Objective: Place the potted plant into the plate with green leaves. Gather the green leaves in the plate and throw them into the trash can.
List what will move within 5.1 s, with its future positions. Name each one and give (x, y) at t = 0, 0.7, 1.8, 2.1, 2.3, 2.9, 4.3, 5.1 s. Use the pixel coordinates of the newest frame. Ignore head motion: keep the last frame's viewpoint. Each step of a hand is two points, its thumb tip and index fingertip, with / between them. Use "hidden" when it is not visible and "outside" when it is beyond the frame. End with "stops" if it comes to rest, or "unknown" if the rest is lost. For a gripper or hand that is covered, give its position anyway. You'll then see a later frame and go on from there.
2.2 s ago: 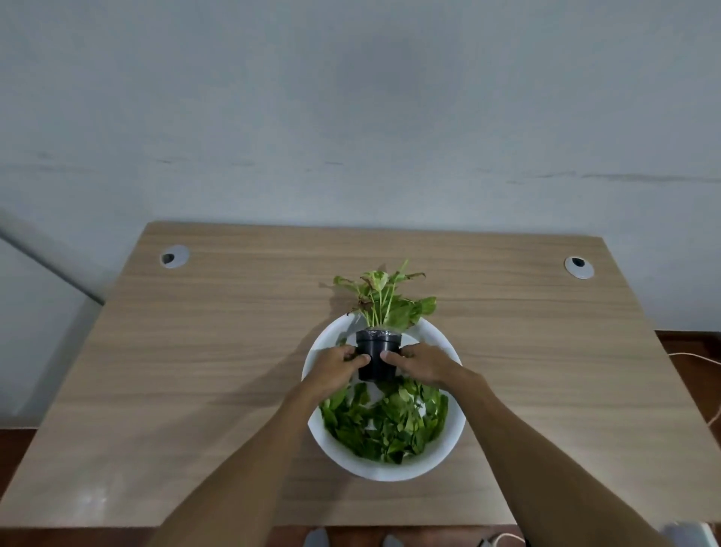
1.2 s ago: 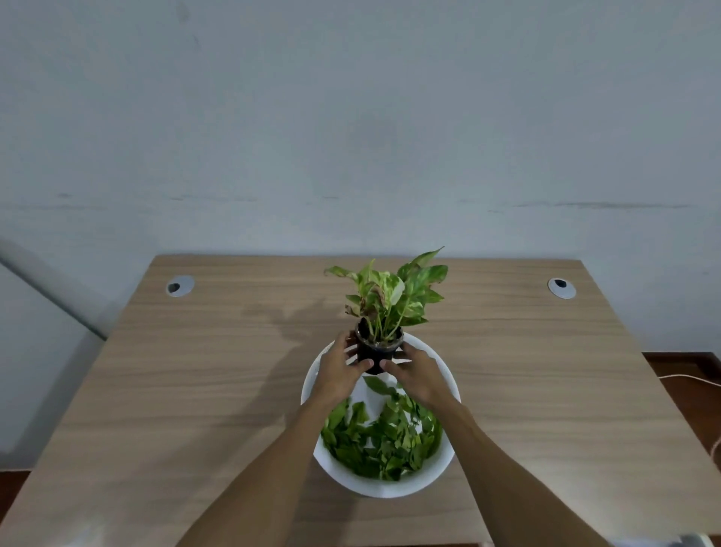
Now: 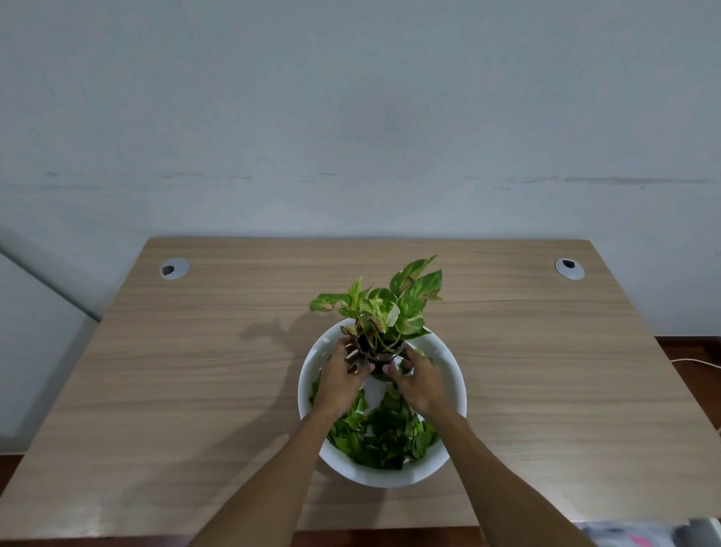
potted plant in black pot: (380, 330) (377, 342) (378, 340) (378, 340) (378, 340) (378, 340) (372, 339) (376, 349)
left hand: (371, 365)/(365, 340) (365, 365)/(364, 349) (358, 428)/(359, 396) (365, 422)/(372, 398) (349, 414)/(347, 401) (358, 412)/(355, 392) (394, 369)/(371, 342) (355, 417)/(344, 410)
right hand: (387, 365)/(388, 348) (384, 369)/(387, 359) (389, 424)/(398, 397) (384, 418)/(388, 395) (376, 401)/(386, 373) (375, 416)/(389, 387) (412, 396)/(416, 361) (403, 441)/(403, 419)

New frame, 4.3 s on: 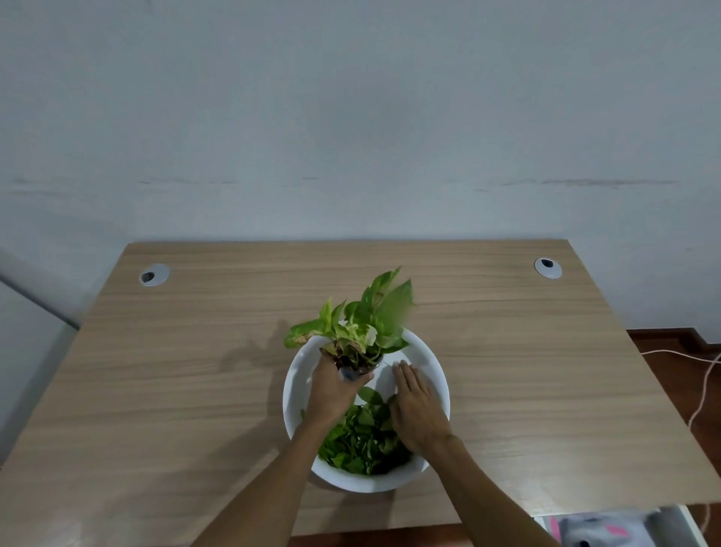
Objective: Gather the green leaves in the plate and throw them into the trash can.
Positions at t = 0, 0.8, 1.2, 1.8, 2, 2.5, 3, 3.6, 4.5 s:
large bunch of green leaves: (362, 436) (362, 439) (355, 440) (366, 444) (361, 445) (357, 447) (338, 456) (360, 457) (348, 468)
left hand: (377, 373)/(354, 347) (339, 421)/(329, 414) (330, 428)/(329, 391) (334, 421)/(338, 397) (332, 431)/(338, 418) (327, 429)/(327, 422) (319, 432)/(322, 407) (346, 435)/(332, 413) (345, 451)/(336, 426)
right hand: (396, 398)/(399, 363) (386, 444)/(387, 421) (366, 423)/(369, 393) (390, 414)/(411, 382) (375, 435)/(402, 410) (377, 438)/(395, 419) (332, 442)/(337, 409) (374, 441)/(379, 408) (357, 475)/(357, 448)

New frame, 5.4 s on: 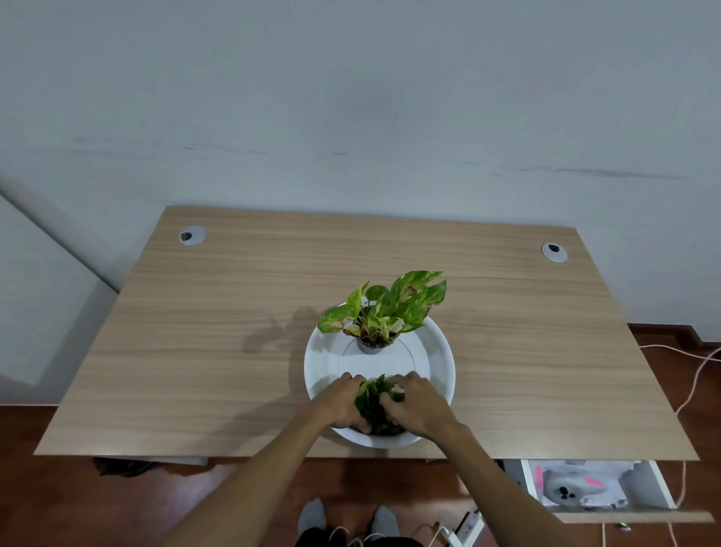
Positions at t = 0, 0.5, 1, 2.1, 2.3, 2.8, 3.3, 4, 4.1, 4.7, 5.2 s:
large bunch of green leaves: (376, 406) (372, 406) (374, 411) (377, 381) (379, 378) (375, 380) (344, 376) (204, 390) (184, 395) (81, 397) (93, 420)
left hand: (371, 433)/(365, 387) (368, 424)/(365, 383) (372, 422)/(367, 404) (381, 391)/(380, 386) (385, 389)/(385, 384) (382, 396)/(381, 390) (332, 400)/(329, 393) (128, 430)/(124, 436) (97, 436)/(94, 440) outside outside
right hand: (382, 397)/(385, 387) (366, 429)/(374, 403) (378, 418)/(381, 412) (395, 391)/(390, 388) (396, 389)/(393, 386) (393, 396)/(387, 390) (341, 400)/(335, 395) (146, 430)/(135, 430) (118, 436)/(106, 434) outside (7, 416)/(15, 421)

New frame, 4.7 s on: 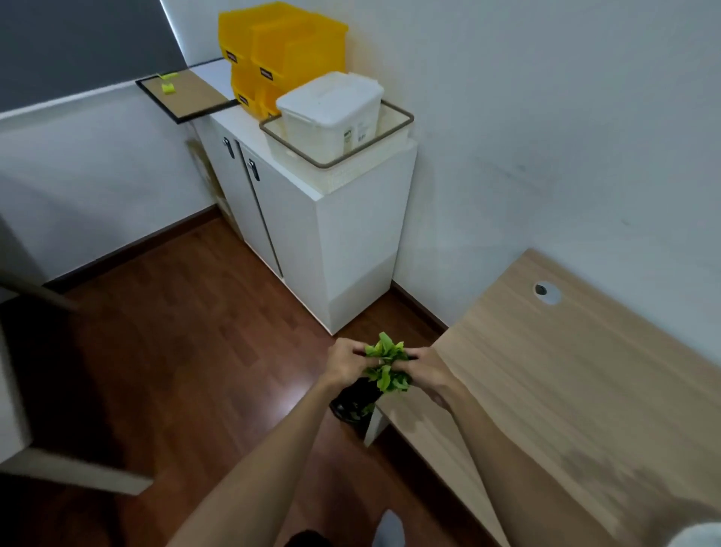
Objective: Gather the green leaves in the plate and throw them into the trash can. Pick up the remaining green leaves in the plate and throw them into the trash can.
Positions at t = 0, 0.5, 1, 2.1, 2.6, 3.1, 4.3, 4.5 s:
large bunch of green leaves: (386, 363) (357, 368) (364, 391) (358, 402) (358, 402) (358, 402) hidden hidden
left hand: (382, 366)/(381, 362) (343, 342)/(347, 340) (347, 362)/(356, 363) (342, 349)/(343, 356) (352, 299)/(352, 313) (410, 292)/(403, 305) outside outside
right hand: (389, 369)/(384, 359) (352, 345)/(352, 351) (361, 366)/(359, 371) (361, 346)/(363, 349) (366, 299)/(372, 300) (440, 297)/(452, 285) outside outside

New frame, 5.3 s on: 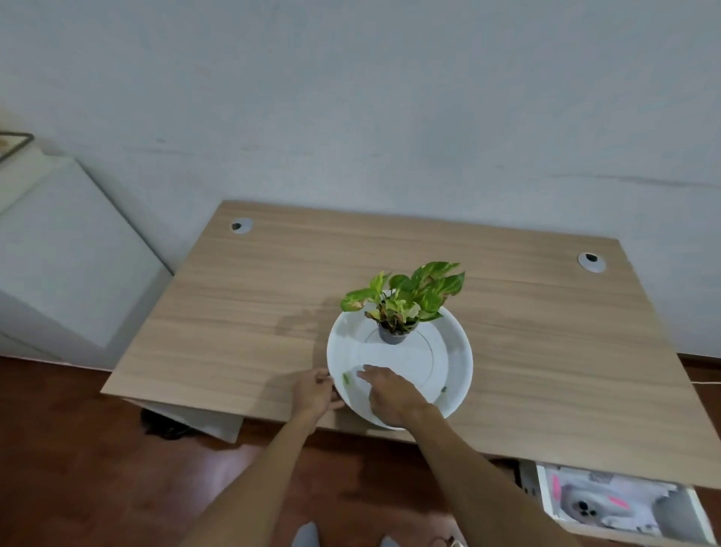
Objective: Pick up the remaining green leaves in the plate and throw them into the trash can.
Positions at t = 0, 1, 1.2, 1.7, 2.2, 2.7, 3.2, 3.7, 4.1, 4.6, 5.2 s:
small bunch of green leaves: hidden (388, 402) (380, 403) (389, 404) (381, 403) (378, 401) (386, 401) (392, 405) (390, 397) (369, 393) (375, 378)
left hand: (333, 381)/(340, 378) (337, 376)/(335, 372) (339, 376)/(337, 373) (339, 375)/(337, 371) (342, 373)/(340, 368) (341, 369)/(340, 364) (342, 369)/(341, 364) (343, 370)/(341, 366) (344, 371)/(342, 367) (343, 370)/(341, 367) (322, 359)/(323, 357)
right hand: (375, 391)/(359, 367) (366, 413)/(373, 395) (382, 394)/(391, 375) (411, 369)/(432, 355) (392, 387)/(399, 393) (384, 409)/(374, 392) (408, 397)/(384, 389) (403, 409)/(390, 395) (383, 397)/(397, 384) (377, 396)/(363, 391) (379, 373)/(371, 372)

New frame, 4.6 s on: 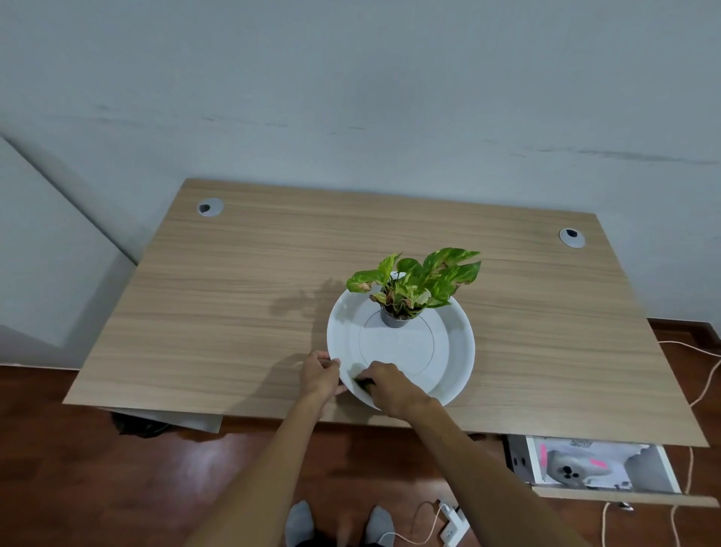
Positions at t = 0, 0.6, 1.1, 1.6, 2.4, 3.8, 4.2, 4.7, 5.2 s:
small bunch of green leaves: (364, 383) (371, 370) (331, 337) (331, 344) (330, 354) (327, 390) (325, 371) (330, 366) (331, 380)
small light green leaf: hidden (365, 389) (365, 389) (365, 389) (365, 389) (370, 389) (347, 346) (333, 360) (329, 378)
left hand: (336, 362)/(334, 358) (314, 353)/(314, 350) (328, 318)/(345, 296) (330, 320)/(341, 305) (323, 335)/(337, 318) (322, 369)/(342, 356) (315, 354)/(335, 340) (323, 345)/(341, 331) (326, 358)/(347, 347)
right hand: (373, 387)/(358, 381) (376, 364)/(367, 364) (338, 335)/(323, 332) (357, 329)/(319, 324) (367, 329)/(344, 324) (374, 382)/(371, 385) (347, 349)/(344, 348) (342, 351)/(336, 346) (381, 391)/(370, 383)

